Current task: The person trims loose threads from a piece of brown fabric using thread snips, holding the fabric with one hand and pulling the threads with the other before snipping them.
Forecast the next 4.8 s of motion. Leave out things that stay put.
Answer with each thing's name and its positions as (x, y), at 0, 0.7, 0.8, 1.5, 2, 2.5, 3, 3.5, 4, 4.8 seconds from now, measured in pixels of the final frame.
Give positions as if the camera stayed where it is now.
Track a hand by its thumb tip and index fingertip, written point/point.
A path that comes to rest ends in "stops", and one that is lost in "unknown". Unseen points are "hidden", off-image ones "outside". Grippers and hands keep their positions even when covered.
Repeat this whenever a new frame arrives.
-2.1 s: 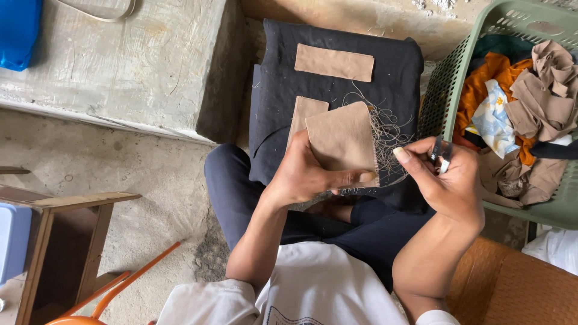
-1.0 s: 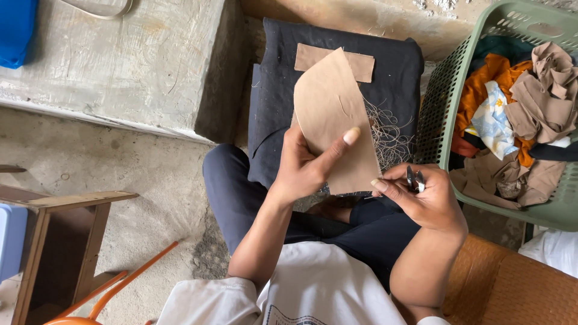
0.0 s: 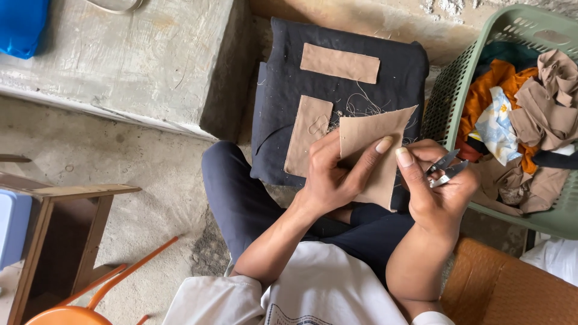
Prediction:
wide brown fabric piece with frayed edge: (376, 152) (368, 152) (366, 152) (341, 137) (335, 132) (377, 143) (384, 150) (373, 145) (376, 146) (339, 130)
metal thread snips: (446, 169) (440, 168) (445, 166) (532, 154) (522, 148) (460, 168) (459, 166) (449, 162) (447, 161) (490, 153)
left hand: (386, 147)/(386, 134) (375, 145)/(376, 134) (375, 144)/(373, 131) (350, 128)/(344, 134) (341, 118)/(337, 126) (389, 140)/(373, 154) (397, 142)/(372, 164) (386, 139)/(358, 164) (388, 142)/(371, 154) (346, 123)/(341, 128)
right hand: (401, 157)/(402, 159) (397, 154)/(395, 156) (402, 151)/(401, 158) (505, 135)/(506, 138) (484, 129)/(487, 131) (423, 154)/(416, 146) (417, 149)/(417, 153) (409, 150)/(412, 138) (415, 139)/(411, 150) (470, 135)/(469, 129)

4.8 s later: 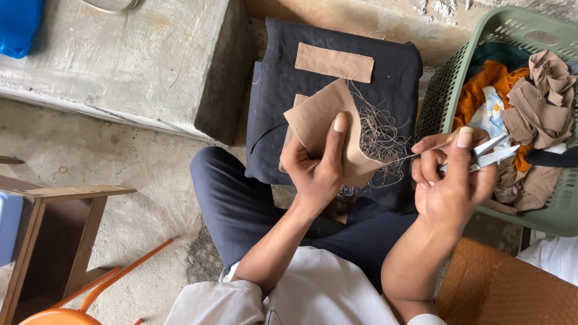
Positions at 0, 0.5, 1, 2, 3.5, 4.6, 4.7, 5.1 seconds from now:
wide brown fabric piece with frayed edge: (334, 131) (356, 158) (366, 161) (354, 159) (355, 153) (347, 141) (349, 144) (349, 150)
metal thread snips: (483, 154) (467, 145) (468, 132) (516, 124) (480, 106) (442, 154) (437, 169) (467, 182)
left hand: (342, 124)/(337, 129) (331, 114)/(370, 127) (392, 185)/(378, 131) (380, 174)/(371, 151) (383, 179)/(372, 147) (381, 173)/(367, 118) (388, 176)/(372, 119) (386, 186)/(375, 147)
right hand: (463, 136)/(463, 131) (445, 124)/(439, 125) (451, 112)/(440, 119) (498, 104)/(496, 107) (449, 90)/(443, 101) (416, 165)/(408, 134) (397, 173)/(402, 152) (427, 173)/(423, 171)

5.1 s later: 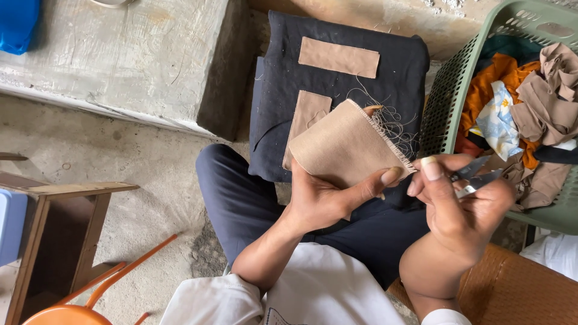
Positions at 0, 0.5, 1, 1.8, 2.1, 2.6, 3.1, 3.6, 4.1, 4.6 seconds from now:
wide brown fabric piece with frayed edge: (349, 147) (363, 158) (396, 148) (401, 111) (390, 111) (365, 169) (353, 147) (365, 145) (362, 153) (362, 155)
metal thread snips: (471, 179) (452, 203) (501, 149) (525, 93) (509, 115) (464, 209) (468, 191) (446, 178) (443, 199) (432, 186)
left hand: (387, 184)/(375, 143) (384, 178)/(389, 151) (338, 152)/(333, 153) (386, 159)/(371, 132) (387, 173)/(355, 154) (307, 136)/(359, 129) (380, 186)/(377, 144) (378, 193)/(377, 171) (361, 148)/(357, 153) (367, 136)/(365, 141)
right hand: (430, 169)/(425, 167) (392, 204)/(407, 175) (437, 135)/(444, 129) (460, 86)/(464, 84) (438, 108)/(446, 102) (404, 211)/(406, 205) (416, 199)/(425, 158) (395, 174)/(402, 172) (394, 201)/(400, 196) (388, 206)/(392, 186)

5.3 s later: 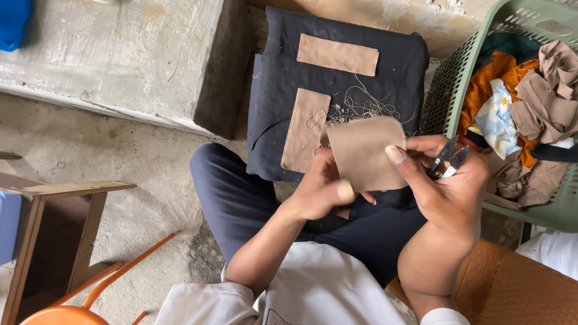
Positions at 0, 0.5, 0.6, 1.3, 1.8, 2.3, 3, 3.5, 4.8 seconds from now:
wide brown fabric piece with frayed edge: (367, 153) (354, 155) (353, 156) (358, 165) (365, 165) (369, 168) (370, 168) (371, 169) (377, 166)
metal thread snips: (447, 161) (460, 186) (457, 192) (434, 207) (437, 204) (440, 201) (441, 201) (440, 200) (462, 195)
left hand: (353, 192)/(373, 166) (382, 184)/(377, 164) (383, 189)/(377, 167) (392, 200)/(385, 158) (404, 203)/(397, 166) (403, 202)/(398, 170) (407, 204)/(400, 168) (403, 202)/(398, 170) (404, 200)/(399, 167)
right hand: (394, 157)/(404, 149) (412, 195)/(420, 173) (405, 188)/(412, 177) (446, 218)/(436, 191) (448, 214)/(435, 194) (453, 212)/(445, 212) (454, 212)/(441, 207) (453, 211)/(438, 216) (431, 191)/(433, 191)

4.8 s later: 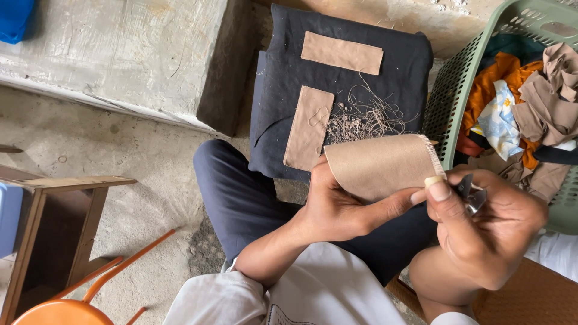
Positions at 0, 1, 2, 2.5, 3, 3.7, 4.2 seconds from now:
wide brown fabric piece with frayed edge: (384, 166) (379, 151) (377, 155) (376, 155) (377, 156) (376, 154) (386, 159)
metal thread snips: (471, 197) (451, 209) (443, 192) (442, 193) (442, 193) (452, 202) (477, 195)
left hand: (413, 201)/(408, 168) (412, 195)/(396, 144) (409, 197)/(386, 146) (408, 198)/(390, 150) (412, 198)/(394, 152) (410, 195)/(392, 147) (416, 201)/(406, 154)
right hand: (438, 192)/(440, 193) (466, 207)/(444, 190) (451, 196)/(448, 232) (450, 195)/(442, 225) (450, 196)/(443, 228) (463, 194)/(443, 187) (451, 193)/(451, 193)

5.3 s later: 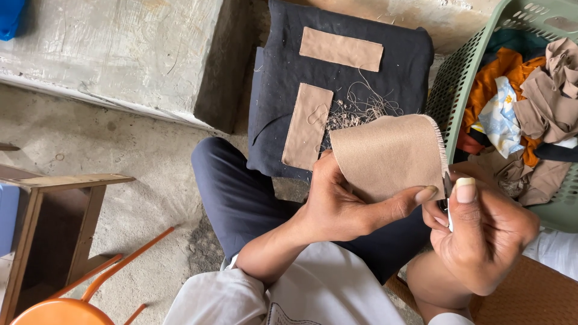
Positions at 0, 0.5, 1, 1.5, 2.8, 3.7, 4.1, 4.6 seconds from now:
wide brown fabric piece with frayed edge: (388, 157) (388, 159) (389, 158) (391, 158) (389, 146) (380, 145) (380, 146) (388, 150)
metal thread snips: (449, 199) (448, 199) (448, 194) (448, 192) (463, 177) (489, 192) (453, 196) (449, 203)
left hand: (417, 201)/(407, 155) (414, 203)/(407, 154) (416, 202)/(408, 153) (419, 203)/(409, 153) (416, 196)/(407, 146) (407, 184)/(394, 143) (408, 190)/(394, 143) (416, 195)/(398, 150)
right hand: (458, 188)/(440, 203) (455, 186)/(444, 219) (456, 185)/(446, 223) (454, 188)/(442, 217) (441, 189)/(481, 127) (447, 192)/(482, 145) (469, 193)/(443, 187) (468, 193)/(450, 216)

